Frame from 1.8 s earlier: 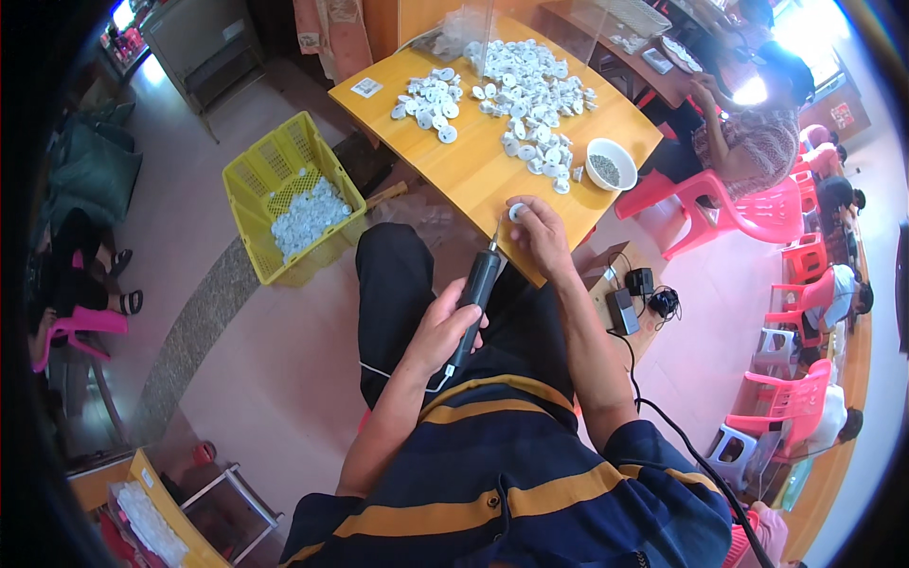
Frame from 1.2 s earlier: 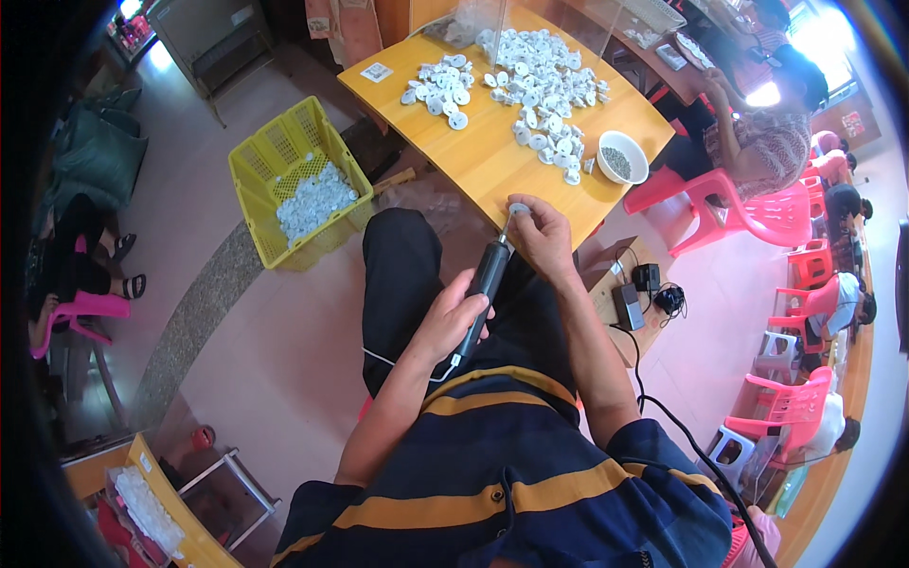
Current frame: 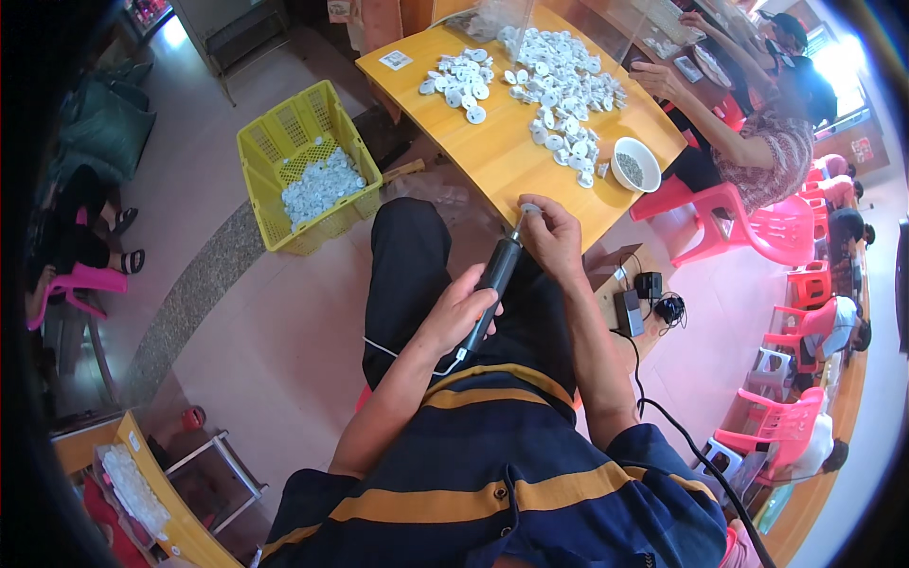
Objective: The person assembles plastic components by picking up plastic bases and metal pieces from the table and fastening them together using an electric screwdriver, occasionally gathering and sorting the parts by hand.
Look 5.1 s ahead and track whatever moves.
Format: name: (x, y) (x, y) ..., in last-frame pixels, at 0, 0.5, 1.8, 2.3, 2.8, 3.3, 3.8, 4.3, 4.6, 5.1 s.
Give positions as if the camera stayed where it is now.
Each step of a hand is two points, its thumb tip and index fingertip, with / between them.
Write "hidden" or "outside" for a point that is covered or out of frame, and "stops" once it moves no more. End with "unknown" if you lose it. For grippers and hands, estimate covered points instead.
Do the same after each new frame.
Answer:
black electric screwdriver: (491, 287) (491, 290) (489, 289) (486, 287) (487, 287) (484, 281) (460, 271) stops
round white plastic base: (530, 210) (529, 211) (525, 213) (523, 213) (522, 212) (539, 196) (498, 130) (500, 90) stops
left hand: (493, 294)/(502, 275) (490, 292)/(501, 278) (482, 283)/(499, 276) (480, 282)/(498, 275) (479, 281)/(499, 273) (475, 271)/(496, 273) (455, 263)/(467, 266) stops
right hand: (528, 210)/(521, 203) (527, 212)/(520, 205) (524, 215)/(517, 210) (524, 215)/(516, 211) (523, 214)/(515, 210) (533, 198)/(529, 185) (506, 139)/(513, 128) (628, 151)/(628, 149) (618, 170)/(618, 168) (616, 162)/(623, 164)

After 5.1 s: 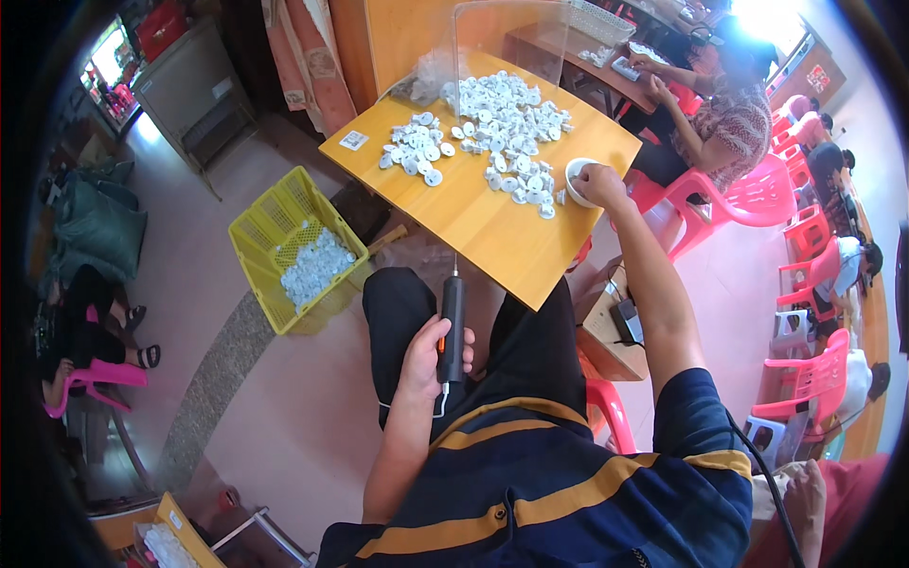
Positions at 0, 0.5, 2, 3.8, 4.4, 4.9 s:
black electric screwdriver: (452, 324) (453, 324) (476, 335) hidden (475, 333) (472, 333)
round white plastic base: (547, 212) (547, 212) (547, 212) (544, 208) (506, 234) (497, 250)
left hand: (445, 321)/(456, 321) (447, 321)/(458, 321) (479, 338)/(485, 320) unknown
right hand: (575, 184)/(582, 183) (577, 173)/(582, 173) (500, 248)/(499, 243) (542, 217)/(542, 204) (516, 233)/(508, 220) (493, 251)/(487, 244)

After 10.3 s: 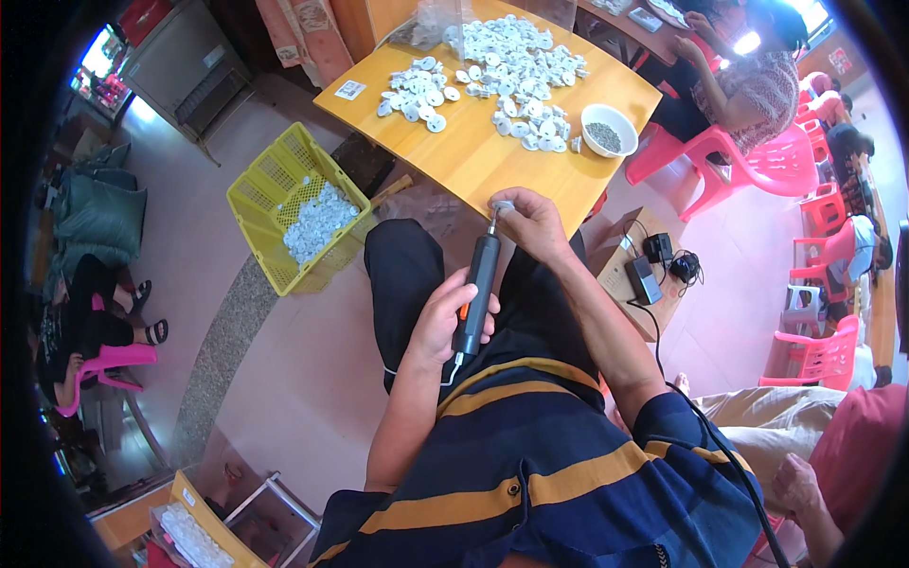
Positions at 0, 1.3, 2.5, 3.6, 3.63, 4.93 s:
black electric screwdriver: (477, 288) (458, 283) (474, 286) stops
round white plastic base: (503, 207) (432, 136) stops
tiny metal screw: hidden hidden (511, 186) (501, 211) stops
left hand: (472, 286)/(487, 274) (455, 283)/(465, 276) (471, 288)/(481, 274) (489, 303)/(489, 272) (489, 303)/(489, 272) (480, 296)/(486, 276)
right hand: (498, 208)/(491, 202) (596, 137)/(600, 134) (521, 186)/(517, 185) (506, 205)/(503, 199) (507, 204)/(504, 198) (578, 151)/(578, 136)

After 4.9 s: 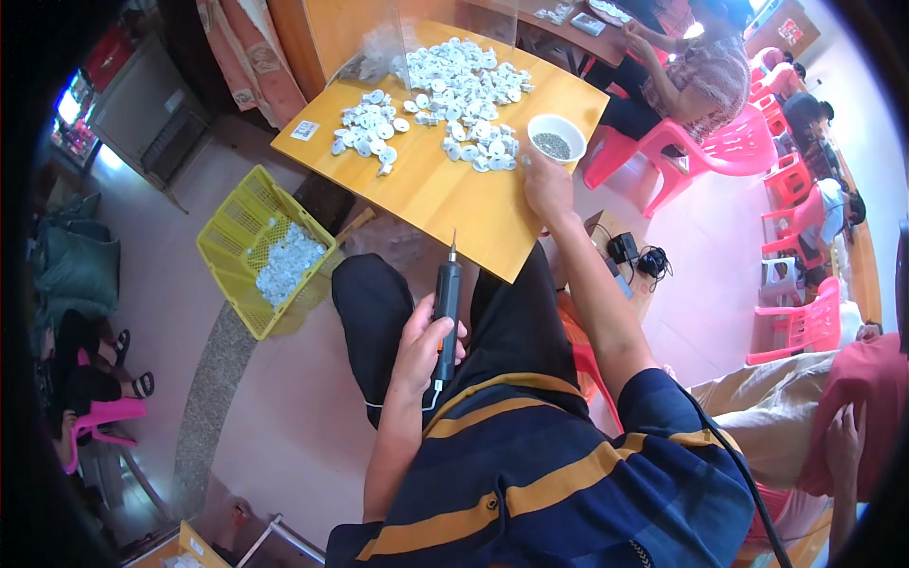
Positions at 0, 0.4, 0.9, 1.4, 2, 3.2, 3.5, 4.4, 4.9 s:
round white plastic base: (524, 160) (519, 173) (510, 194) (499, 214) (492, 221) (478, 230) (485, 225) (492, 234) (485, 238)
tiny metal screw: (456, 230) (459, 230) (465, 231) (474, 233) (479, 235) hidden hidden hidden hidden
left hand: (448, 320)/(452, 300) (452, 320)/(456, 298) (457, 322)/(460, 296) (462, 325)/(464, 297) (466, 325)/(468, 297) (464, 321)/(468, 296) (467, 318)/(471, 292) (463, 324)/(454, 290) (464, 325)/(456, 291)
right hand: (530, 164)/(529, 150) (522, 176)/(532, 178) (516, 194)/(517, 190) (493, 213)/(493, 198) (494, 217)/(481, 210) (480, 226)/(468, 223) (484, 225)/(471, 223) (489, 215)/(481, 230) (483, 217)/(478, 234)

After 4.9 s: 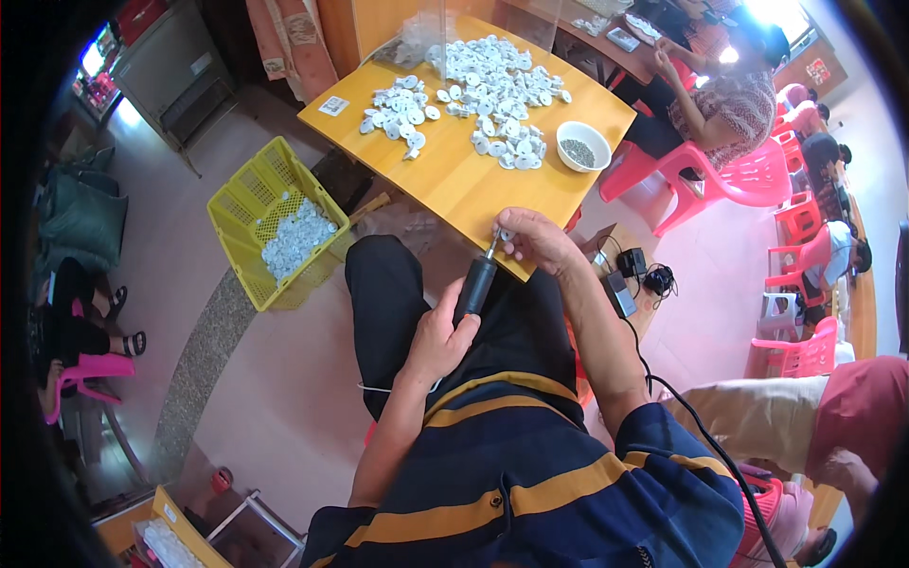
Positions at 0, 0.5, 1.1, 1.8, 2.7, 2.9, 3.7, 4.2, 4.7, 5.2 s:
black electric screwdriver: (469, 302) (470, 308) (468, 304) (466, 306) (466, 312) (467, 314) (466, 313) (465, 312) (464, 308) (447, 301)
round white plastic base: (504, 233) (502, 241) (502, 225) (499, 228) (498, 233) (498, 234) (497, 233) (496, 234) (501, 221) (442, 175)
left hand: (473, 317)/(468, 282) (477, 320)/(478, 289) (470, 314)/(471, 286) (470, 314)/(469, 288) (463, 311)/(474, 299) (462, 310)/(475, 300) (461, 308)/(473, 298) (459, 306)/(473, 298) (456, 302)/(474, 293) (441, 298)/(455, 293)
right hand: (503, 213)/(497, 229) (498, 219)/(495, 233) (500, 226)/(495, 218) (496, 225)/(491, 223) (493, 234)/(488, 232) (492, 234)/(487, 232) (492, 234)/(487, 232) (492, 236)/(486, 233) (501, 222)/(494, 213) (466, 173)/(470, 156)

